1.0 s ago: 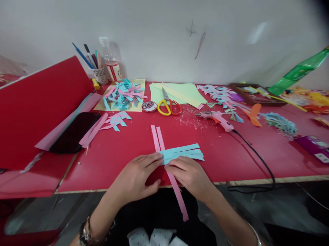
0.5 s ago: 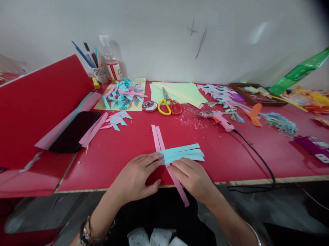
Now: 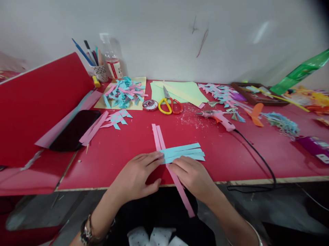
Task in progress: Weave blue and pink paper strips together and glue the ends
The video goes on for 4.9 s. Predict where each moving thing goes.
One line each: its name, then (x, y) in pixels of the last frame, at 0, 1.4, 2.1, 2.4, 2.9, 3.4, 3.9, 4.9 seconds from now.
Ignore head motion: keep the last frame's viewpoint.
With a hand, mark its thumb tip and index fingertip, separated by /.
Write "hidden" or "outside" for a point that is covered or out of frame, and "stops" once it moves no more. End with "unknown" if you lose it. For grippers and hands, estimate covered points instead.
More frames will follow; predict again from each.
blue paper strips: (181, 152) (173, 156) (176, 153) (172, 152) (162, 149) (173, 154) (176, 155) (178, 153)
left hand: (156, 178)/(165, 160) (168, 160)/(163, 160) (158, 151)/(161, 155) (158, 151)/(159, 154) (162, 155)/(158, 158) (158, 153)/(156, 157) (157, 152)/(157, 153) (160, 153)/(161, 158)
right hand: (174, 168)/(171, 170) (170, 153)/(164, 153) (189, 147)/(181, 150) (175, 143)/(163, 139) (163, 146)/(151, 144) (176, 144)/(166, 138) (174, 159)/(174, 153) (180, 151)/(170, 146)

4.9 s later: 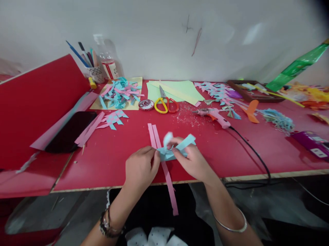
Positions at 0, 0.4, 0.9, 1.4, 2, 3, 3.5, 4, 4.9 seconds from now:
pink paper strips: (164, 165) (164, 165) (164, 165) (164, 167) (167, 159) (154, 139) (157, 140) (157, 137) (156, 137)
left hand: (156, 152)/(157, 157) (161, 154)/(157, 156) (156, 153)/(156, 159) (154, 153)/(155, 160) (155, 152)/(156, 161) (153, 153)/(154, 162) (153, 153)/(154, 162) (158, 158)/(162, 158) (154, 163)/(159, 162)
right hand: (174, 149)/(165, 145) (169, 152)/(160, 150) (208, 138)/(208, 128) (171, 186)/(162, 164) (169, 158)/(163, 158) (165, 159)/(161, 160) (167, 159)/(160, 160) (166, 165)/(164, 159) (164, 159)/(162, 156)

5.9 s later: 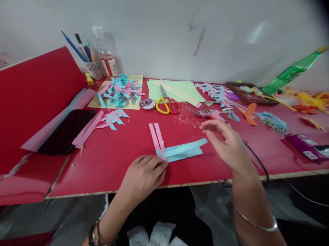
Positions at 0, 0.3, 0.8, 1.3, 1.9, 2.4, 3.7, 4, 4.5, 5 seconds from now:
left hand: (162, 170)/(167, 164) (162, 170)/(166, 165) (161, 169)/(167, 165) (161, 169)/(167, 164) (161, 169)/(167, 164) (160, 169)/(167, 163) (160, 168)/(167, 163) (164, 167)/(168, 163) (162, 163)/(166, 165) (162, 162)/(166, 164)
right hand: (205, 133)/(197, 127) (162, 131)/(153, 124) (158, 130)/(157, 128) (154, 128)/(152, 124) (153, 128)/(154, 128) (153, 126)/(154, 127) (190, 161)/(185, 149) (184, 153)/(188, 143) (192, 147)/(191, 144) (188, 149)/(188, 147)

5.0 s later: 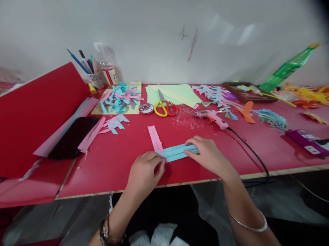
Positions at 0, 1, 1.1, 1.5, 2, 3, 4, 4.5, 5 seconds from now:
blue paper strips: (177, 152) (171, 147) (171, 148) (175, 152) (175, 153) (175, 152) (181, 151) (177, 152) (174, 152)
left hand: (161, 162)/(165, 164) (166, 153)/(161, 160) (163, 153)/(160, 159) (163, 150)/(158, 157) (163, 151)/(159, 156) (161, 150)/(159, 157) (163, 158)/(162, 162) (163, 159)/(162, 152) (162, 161)/(163, 151)
right hand: (186, 150)/(186, 148) (170, 142)/(164, 135) (174, 141)/(168, 135) (186, 157)/(181, 152) (180, 146)/(173, 146) (180, 146)/(173, 137) (215, 146)/(210, 137) (178, 165)/(173, 154) (175, 158)/(174, 157)

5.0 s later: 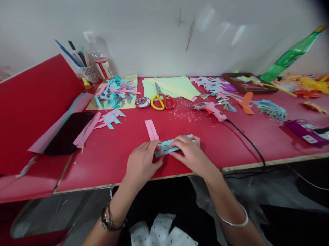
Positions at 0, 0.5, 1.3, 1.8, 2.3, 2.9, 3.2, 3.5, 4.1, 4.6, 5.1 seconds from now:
blue paper strips: (171, 146) (168, 146) (175, 143) (176, 144) (177, 143) (176, 144) (175, 145) (169, 147) (174, 144) (173, 144) (166, 145)
left hand: (159, 154)/(160, 145) (158, 153)/(160, 145) (159, 153)/(160, 148) (159, 154)/(160, 148) (159, 154)/(161, 148) (159, 155)/(162, 150) (159, 154)/(162, 149) (167, 155)/(163, 149) (159, 147)/(163, 149) (159, 147)/(162, 149) (165, 153)/(160, 152)
right hand: (172, 152)/(171, 150) (169, 153)/(168, 150) (176, 149)/(186, 146) (178, 149)/(180, 147) (190, 142)/(195, 133) (186, 146)/(189, 136) (187, 148)/(185, 144) (171, 148)/(165, 148) (178, 152)/(185, 142) (190, 144)/(186, 142) (164, 150)/(159, 149)

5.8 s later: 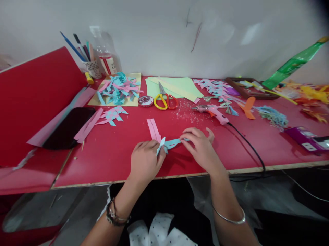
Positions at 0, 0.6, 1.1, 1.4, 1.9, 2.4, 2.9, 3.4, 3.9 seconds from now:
blue paper strips: (171, 143) (173, 143) (169, 144) (157, 144) (155, 146) (173, 142) (173, 140) (171, 140) (168, 138)
right hand: (184, 139)/(180, 141) (186, 139)/(185, 142) (173, 135)/(169, 137) (164, 141)/(161, 142) (163, 146)/(157, 147) (181, 143)/(178, 136) (182, 136)/(177, 135) (175, 138)/(168, 129) (169, 142)/(162, 129)

